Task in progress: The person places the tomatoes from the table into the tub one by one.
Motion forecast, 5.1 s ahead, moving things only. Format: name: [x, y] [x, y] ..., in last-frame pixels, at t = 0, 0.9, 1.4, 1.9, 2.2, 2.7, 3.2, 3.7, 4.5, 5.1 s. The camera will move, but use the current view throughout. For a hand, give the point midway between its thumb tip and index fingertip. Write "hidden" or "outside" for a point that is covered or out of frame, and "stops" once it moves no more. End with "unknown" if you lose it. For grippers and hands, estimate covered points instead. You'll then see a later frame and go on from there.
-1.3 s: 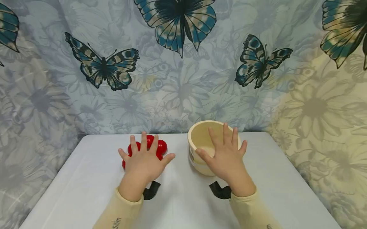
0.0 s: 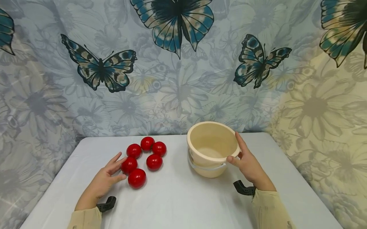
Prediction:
red tomato: [129, 165] [129, 165] [129, 165] [128, 165] [126, 166] [118, 159] [122, 154] [140, 149] [168, 138] [185, 137]
left hand: [131, 167] [134, 166] [135, 166] [134, 166] [132, 165] [123, 159] [126, 153] [144, 147] [173, 136] [190, 134]

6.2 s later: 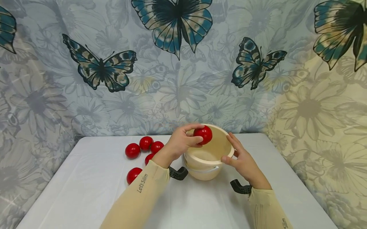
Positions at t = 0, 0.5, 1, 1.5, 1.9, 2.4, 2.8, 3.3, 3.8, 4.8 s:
red tomato: [203, 135] [204, 135] [207, 138] [200, 155] stops
left hand: [209, 133] [211, 134] [210, 133] [210, 133] [209, 132] [211, 141] [180, 155] [142, 159] [129, 167] [135, 175]

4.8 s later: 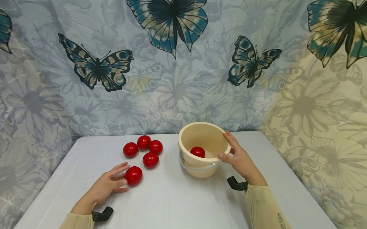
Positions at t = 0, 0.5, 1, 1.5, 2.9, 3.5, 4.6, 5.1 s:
red tomato: [134, 176] [134, 176] [135, 176] [132, 173] [136, 154] [158, 148] [183, 130] [186, 128]
left hand: [133, 174] [138, 173] [140, 173] [137, 170] [138, 149] [161, 143] [189, 127] [192, 124]

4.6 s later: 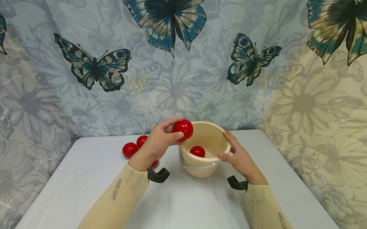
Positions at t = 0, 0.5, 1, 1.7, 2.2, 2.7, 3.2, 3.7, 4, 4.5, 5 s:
red tomato: [182, 130] [185, 128] [187, 129] [194, 141] [209, 157] stops
left hand: [188, 126] [192, 124] [193, 125] [192, 127] [189, 127] [188, 130] [171, 144] [135, 152] [126, 154] [125, 160] [127, 154]

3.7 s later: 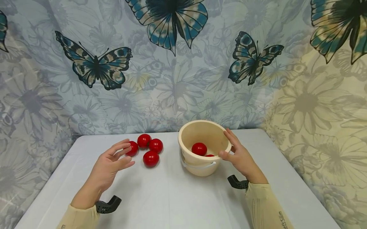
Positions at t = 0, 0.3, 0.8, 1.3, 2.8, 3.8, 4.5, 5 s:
red tomato: [132, 149] [132, 149] [132, 149] [132, 149] [131, 148] [130, 150] [127, 151] [126, 142]
left hand: [136, 151] [127, 153] [126, 159] [128, 152] [136, 145] [134, 146] [127, 146] [126, 136]

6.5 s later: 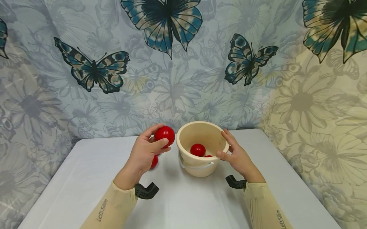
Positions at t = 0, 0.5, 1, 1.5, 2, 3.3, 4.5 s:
red tomato: [165, 136] [174, 137] [179, 137] [184, 136] [187, 137] [190, 152] [190, 152]
left hand: [170, 131] [180, 131] [187, 132] [192, 132] [195, 132] [194, 133] [176, 141]

